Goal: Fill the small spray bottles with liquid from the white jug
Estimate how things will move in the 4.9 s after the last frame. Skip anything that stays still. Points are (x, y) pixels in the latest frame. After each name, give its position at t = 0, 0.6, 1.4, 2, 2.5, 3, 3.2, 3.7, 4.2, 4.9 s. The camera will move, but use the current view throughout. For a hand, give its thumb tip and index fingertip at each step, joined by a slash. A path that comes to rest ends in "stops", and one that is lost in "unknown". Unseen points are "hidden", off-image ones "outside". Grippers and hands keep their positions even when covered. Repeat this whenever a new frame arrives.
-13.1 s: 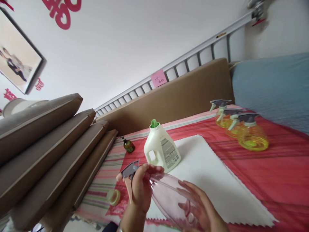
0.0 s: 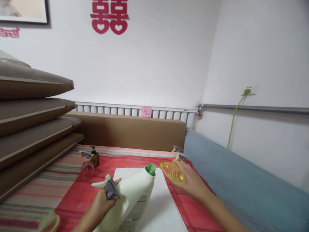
white detergent jug: hidden (131, 200) (133, 202) (134, 201) (135, 202) (124, 185) (129, 169) (131, 169) (145, 167) (145, 167)
ribbed yellow spray bottle: (173, 172) (166, 165) (165, 161) (157, 159) (154, 158) (175, 185) (175, 187) (158, 198) (145, 219) (146, 219)
gray and green spray head: hidden (108, 188) (111, 189) (111, 191) (109, 195) (100, 179) (109, 166) (110, 167) (110, 165) (121, 167)
right hand: (175, 179)/(172, 162) (171, 169)/(162, 155) (173, 160)/(159, 153) (164, 157)/(151, 152) (160, 156)/(148, 153) (172, 187)/(177, 177) (172, 187)/(177, 179) (157, 207)/(160, 189) outside/(145, 205) outside/(147, 204)

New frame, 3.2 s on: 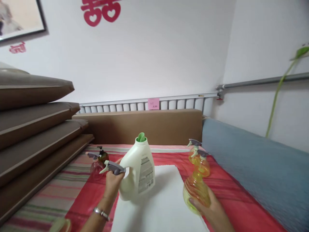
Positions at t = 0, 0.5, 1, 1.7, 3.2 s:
white detergent jug: (138, 169) (141, 170) (153, 171) stops
ribbed yellow spray bottle: (196, 193) (175, 206) outside outside (154, 222)
gray and green spray head: (114, 168) (115, 169) (103, 175) (116, 180) (124, 183)
left hand: (126, 169)/(122, 159) (127, 169)/(124, 164) (119, 166)/(118, 158) (131, 171)/(130, 161) (138, 180)/(140, 192)
right hand: (192, 193)/(197, 181) (175, 217)/(176, 194) outside/(158, 215) outside/(161, 215) outside/(163, 212)

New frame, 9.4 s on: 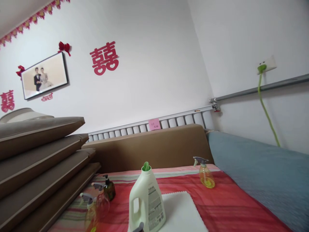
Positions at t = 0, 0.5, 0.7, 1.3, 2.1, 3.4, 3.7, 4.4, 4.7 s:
white detergent jug: (147, 202) (147, 202) (147, 202) (147, 202) (147, 202) outside outside outside outside
smooth yellow spray bottle: hidden outside outside outside outside outside (205, 224) (194, 203) (191, 197)
gray and green spray head: hidden outside outside outside (73, 211) outside outside outside outside

